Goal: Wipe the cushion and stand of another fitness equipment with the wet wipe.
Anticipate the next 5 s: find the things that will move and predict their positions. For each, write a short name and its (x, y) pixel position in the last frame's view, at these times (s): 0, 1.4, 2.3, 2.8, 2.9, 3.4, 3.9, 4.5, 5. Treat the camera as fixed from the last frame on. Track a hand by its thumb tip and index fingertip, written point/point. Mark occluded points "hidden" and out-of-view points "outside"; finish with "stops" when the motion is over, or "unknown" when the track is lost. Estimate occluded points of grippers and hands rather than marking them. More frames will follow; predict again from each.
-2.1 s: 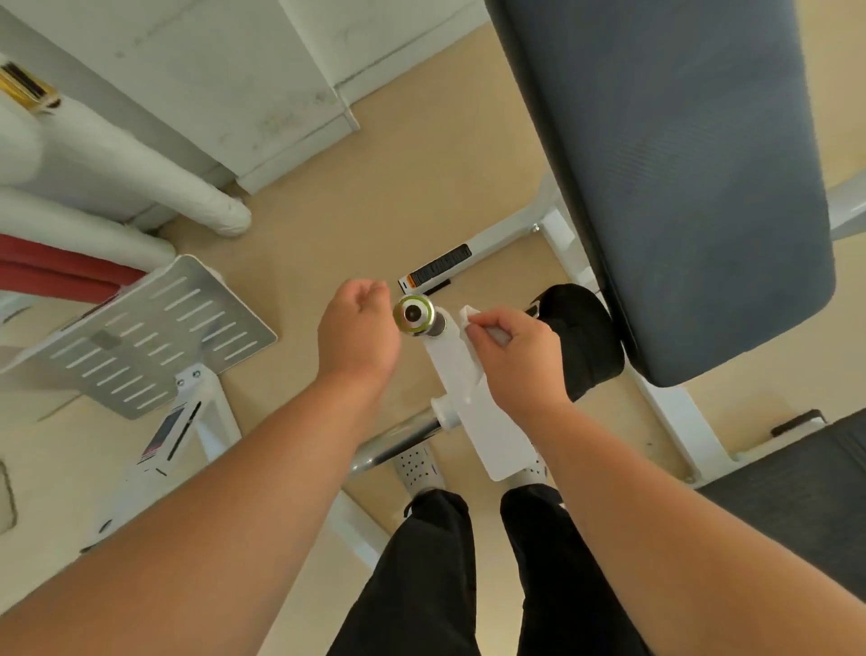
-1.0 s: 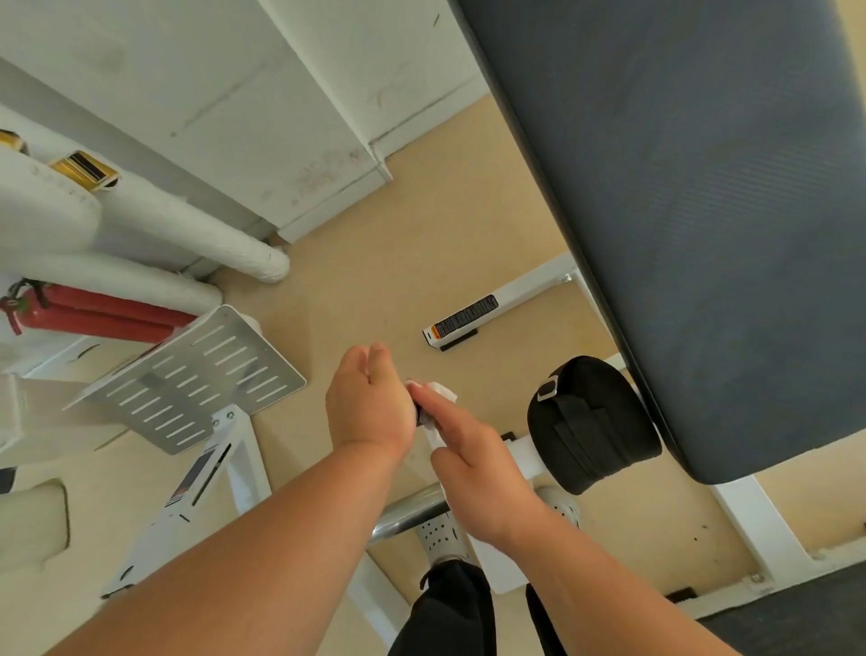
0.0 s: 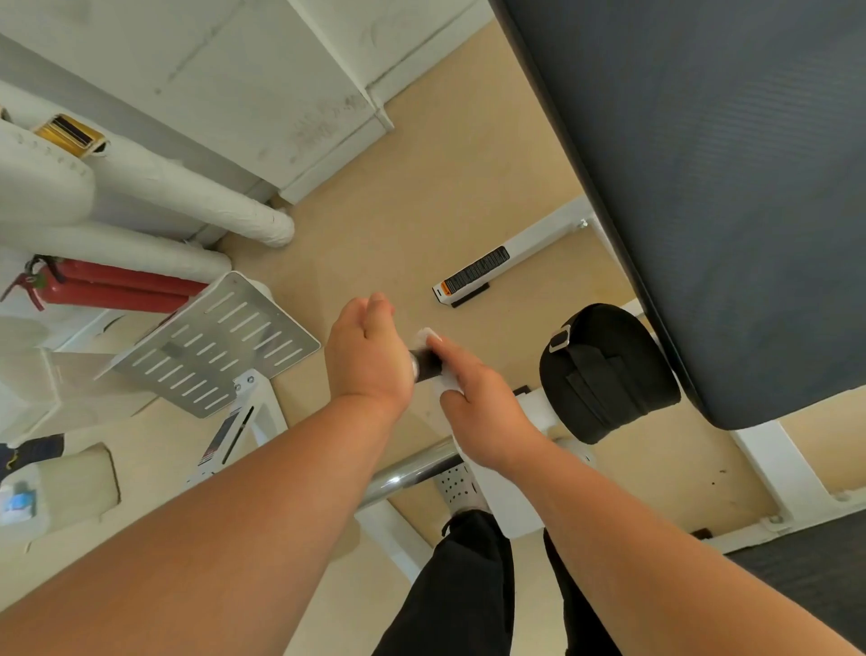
white wet wipe: (432, 349) (404, 428) (401, 355) (373, 353) (379, 354) (402, 355) (396, 358) (440, 407) (448, 393)
left hand: (376, 294)/(396, 313) (404, 436)/(416, 440) (404, 385)/(401, 351) (378, 388)/(384, 358) (387, 390)/(389, 365) (403, 374)/(412, 373) (393, 377)/(403, 372) (429, 418)/(426, 415) (369, 369)/(362, 358)
right hand: (455, 396)/(428, 335) (440, 496)/(402, 418) (416, 365)/(415, 341) (400, 373)/(406, 343) (398, 373)/(411, 340) (400, 373)/(402, 345) (399, 369)/(402, 342) (443, 411)/(438, 415) (428, 387)/(434, 388)

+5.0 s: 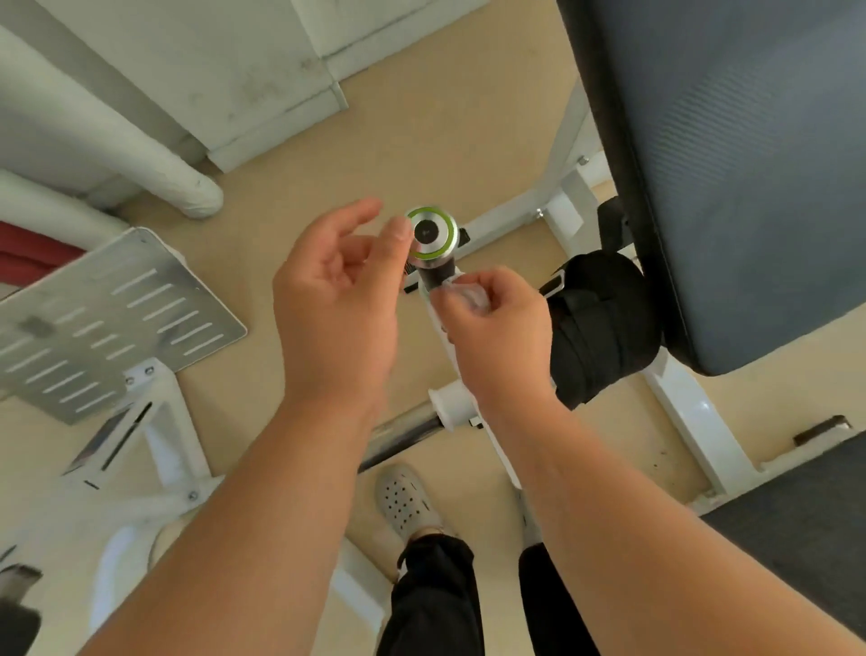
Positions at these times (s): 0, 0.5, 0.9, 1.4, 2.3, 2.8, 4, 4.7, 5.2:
white wet wipe: (468, 296) (442, 276) (446, 281) (467, 272) (650, 335) (663, 363) (690, 361) (737, 354) (835, 348)
black padded belt with buckle: (601, 322) (601, 322) (601, 322) (601, 322) (583, 334) (607, 354) (611, 368) (701, 440) (734, 393)
left hand: (399, 223)/(389, 210) (418, 211)/(420, 199) (414, 213)/(416, 199) (413, 212)/(409, 197) (626, 312)/(553, 251) (632, 345)/(587, 306) (598, 325)/(581, 313) (675, 383)/(759, 310) (709, 338)/(716, 279)
right hand: (442, 290)/(451, 290) (429, 292)/(436, 284) (442, 290)/(450, 279) (476, 284)/(465, 265) (673, 339)/(664, 322) (684, 368)/(677, 351) (692, 363)/(687, 349) (744, 346)/(748, 343) (861, 367)/(865, 371)

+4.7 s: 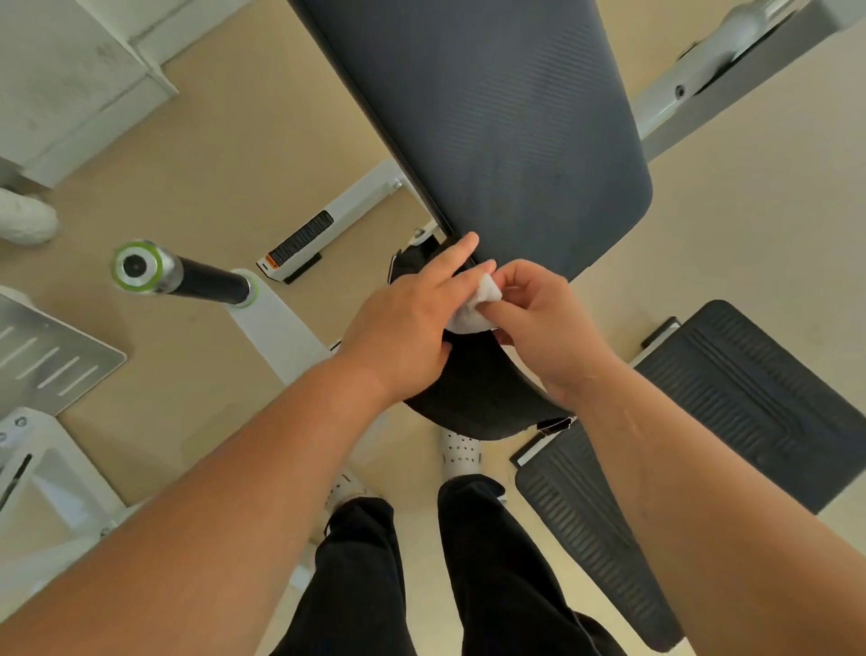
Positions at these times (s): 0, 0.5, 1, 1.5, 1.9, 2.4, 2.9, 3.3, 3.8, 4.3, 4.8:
white wet wipe: (475, 306) (554, 284) (504, 65) (437, 126) (400, 178) (439, 301) (389, 302) (391, 299) (393, 300) (356, 328) (365, 321)
black padded belt with buckle: (474, 379) (480, 337) (510, 238) (340, 28) (318, 69) (356, 248) stops
left hand: (443, 338)/(487, 266) (452, 297)/(433, 250) (473, 188)/(450, 182) (291, 120)/(275, 141) (299, 201)/(287, 212) (349, 267)/(339, 247) (341, 335)/(330, 345) (338, 332)/(328, 342) (337, 334)/(328, 346) (335, 333)/(326, 345) (336, 325)/(326, 340)
right hand: (479, 298)/(480, 295) (573, 295)/(575, 299) (547, 89)/(540, 86) (451, 134)/(445, 133) (424, 184)/(425, 190) (441, 301)/(432, 290) (416, 349)/(386, 308) (412, 349)/(384, 303) (423, 347)/(390, 305) (397, 363)/(352, 332) (411, 367)/(364, 337)

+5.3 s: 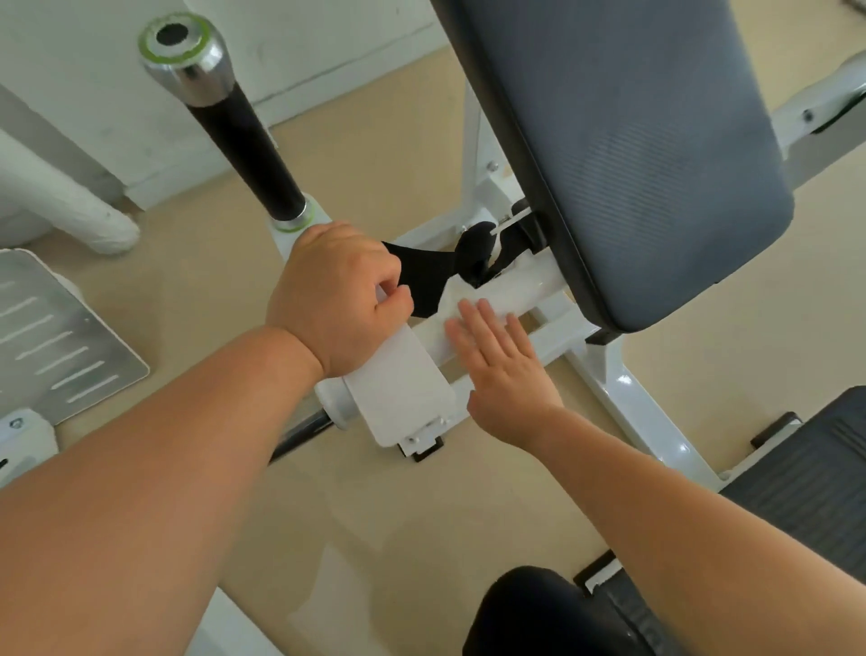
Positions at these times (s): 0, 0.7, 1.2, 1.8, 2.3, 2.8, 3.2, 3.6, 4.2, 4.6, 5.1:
white wet wipe: (457, 298) (505, 280) (540, 269) (534, 295) (489, 310) (444, 325) (550, 304) (448, 382) (448, 382) (504, 346) (552, 309)
left hand: (397, 283)/(372, 303) (485, 349)/(442, 329) (467, 348)/(434, 345) (455, 345)/(442, 372) (482, 352)/(444, 350) (439, 381)/(409, 344) (463, 488)/(464, 467) (462, 450)/(458, 398) (446, 453)/(441, 410) (456, 449)/(446, 397) (454, 440)/(449, 395)
right hand: (484, 382)/(458, 312) (504, 363)/(510, 298) (506, 348)/(543, 283) (483, 374)/(511, 305) (454, 399)/(435, 358) (477, 382)/(455, 334) (528, 361)/(540, 309) (479, 427)/(445, 394) (481, 434)/(450, 398) (509, 393)/(497, 353) (550, 363)/(543, 310)

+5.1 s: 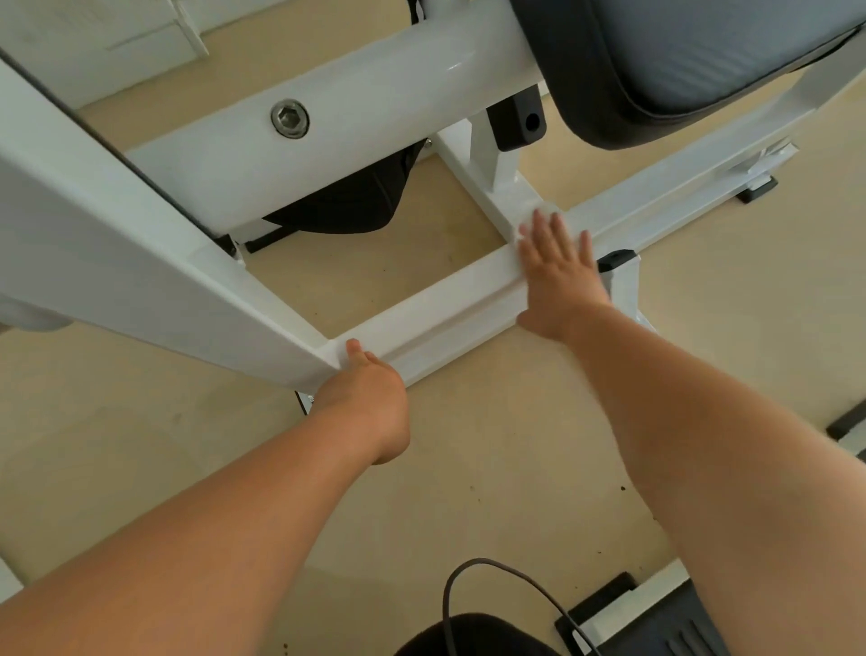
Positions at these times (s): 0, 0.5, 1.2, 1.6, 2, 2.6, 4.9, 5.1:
white wet wipe: (536, 222) (569, 207) (571, 218) (403, 298) (350, 323) (301, 306) hidden hidden
left hand: (363, 409)/(367, 342) (384, 415)/(378, 377) (389, 415)/(375, 359) (360, 451)/(366, 367) (338, 452)/(342, 380) (180, 425)/(35, 255) outside/(72, 309) (147, 484)/(201, 369)
right hand: (532, 309)/(522, 223) (573, 287)/(558, 207) (551, 301)/(557, 224) (454, 368)/(407, 304) (396, 393)/(354, 337) (298, 408)/(280, 318) unknown

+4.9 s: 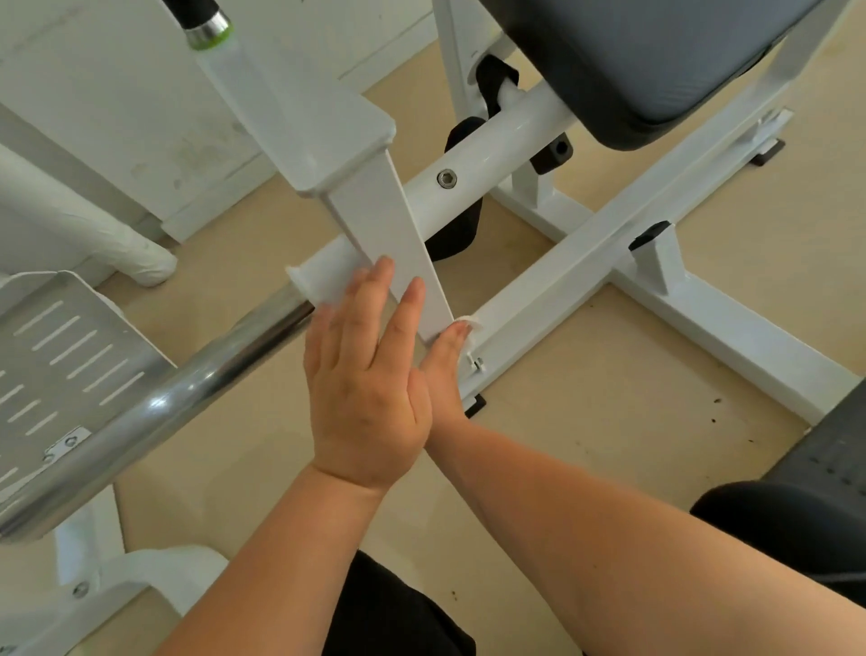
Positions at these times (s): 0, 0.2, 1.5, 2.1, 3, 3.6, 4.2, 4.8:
white wet wipe: hidden hidden (318, 229) (330, 233) (429, 365) (468, 358) (507, 351) (501, 348)
left hand: (401, 326)/(405, 282) (405, 399)/(417, 333) (354, 342)/(394, 304) (368, 354)/(411, 329) (422, 451)/(423, 416) (454, 370)/(410, 333) (452, 346)/(417, 345) (455, 341)/(414, 344)

